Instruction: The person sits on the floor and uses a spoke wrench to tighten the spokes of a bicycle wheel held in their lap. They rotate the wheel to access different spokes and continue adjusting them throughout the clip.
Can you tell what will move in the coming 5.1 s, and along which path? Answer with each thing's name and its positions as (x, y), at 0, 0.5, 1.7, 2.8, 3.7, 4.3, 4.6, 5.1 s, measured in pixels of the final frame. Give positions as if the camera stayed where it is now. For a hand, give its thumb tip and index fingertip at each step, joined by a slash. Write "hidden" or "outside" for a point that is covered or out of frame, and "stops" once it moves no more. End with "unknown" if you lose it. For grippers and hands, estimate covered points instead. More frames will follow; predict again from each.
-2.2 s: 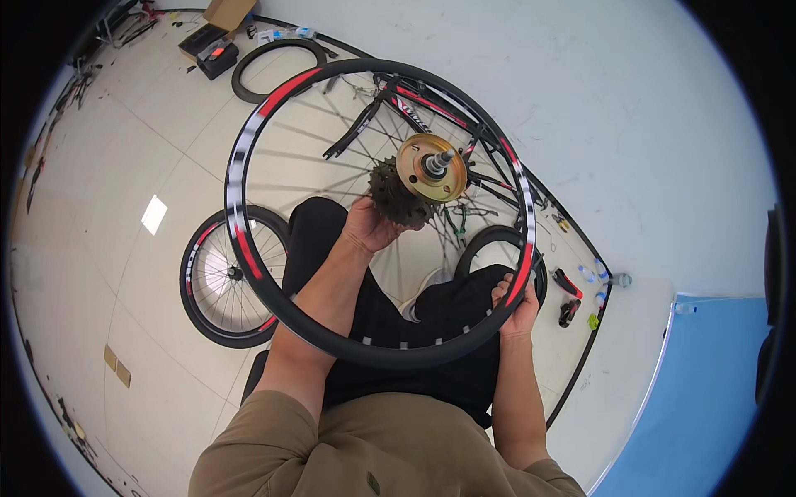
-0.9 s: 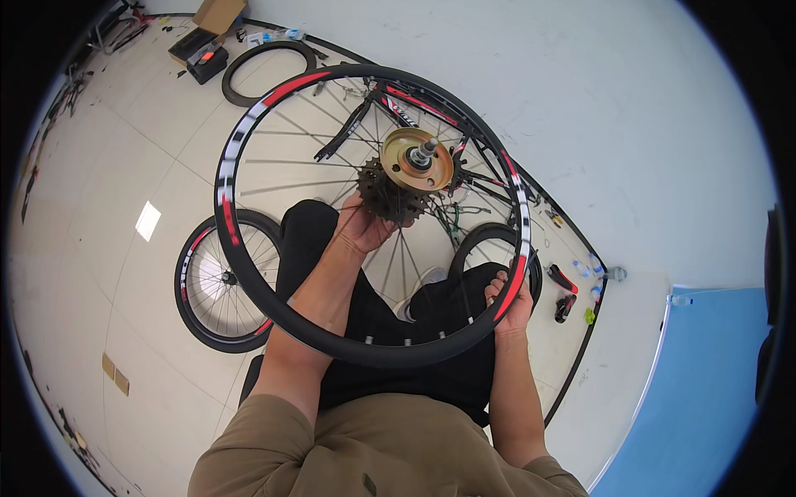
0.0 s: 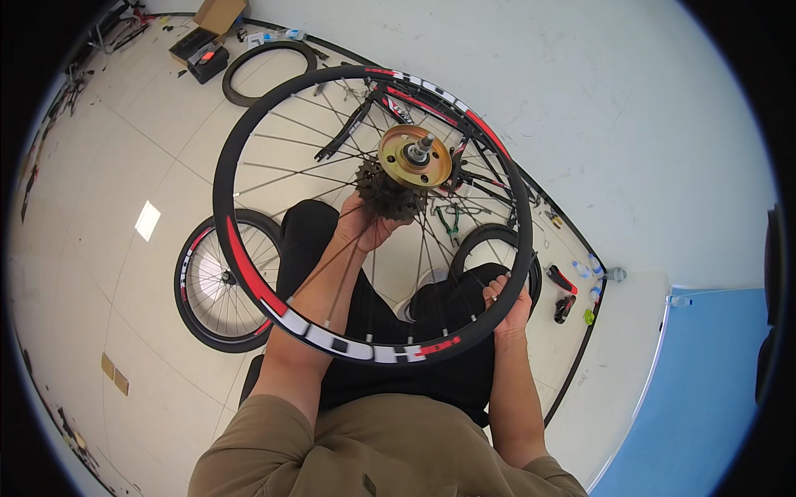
black and red spoked bicycle wheel with sprockets and brass hub: (393, 189) (393, 190) (386, 186) (401, 209) (390, 184) stops
grey-handled screwdriver-style spoke tool: hidden hidden (508, 330) (566, 212) (534, 263) stops
left hand: (366, 180)/(398, 176) (369, 181)/(398, 177) (357, 177)/(394, 174) (374, 185)/(410, 191) (366, 178)/(398, 172) stops
right hand: (518, 274)/(510, 276) (518, 273)/(509, 275) (514, 313)/(494, 323) (553, 201)/(549, 205) (519, 257)/(515, 255) stops

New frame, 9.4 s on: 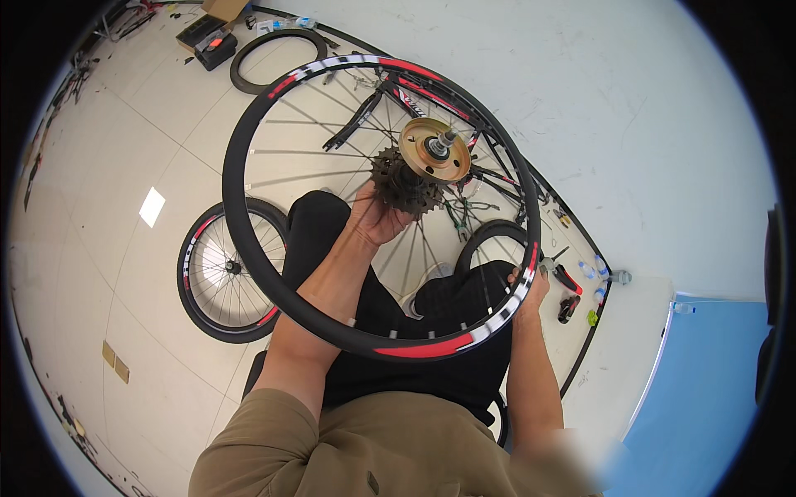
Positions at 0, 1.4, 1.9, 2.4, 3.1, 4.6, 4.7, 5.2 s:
black and red spoked bicycle wheel with sprockets and brass hub: (408, 180) (413, 175) (392, 186) (413, 184) (406, 197) (417, 195) (411, 196) (406, 200)
grey-handled screwdriver-style spoke tool: (547, 265) (501, 173) (305, 173) (453, 280) (365, 126) (543, 267) (520, 253) (512, 260)
right hand: (530, 258)/(527, 255) (525, 189)/(523, 167) (317, 182)/(321, 170) (470, 284)/(469, 271) (387, 147)/(391, 135) (548, 254)/(538, 251) (532, 259)/(523, 255) (528, 258)/(517, 252)

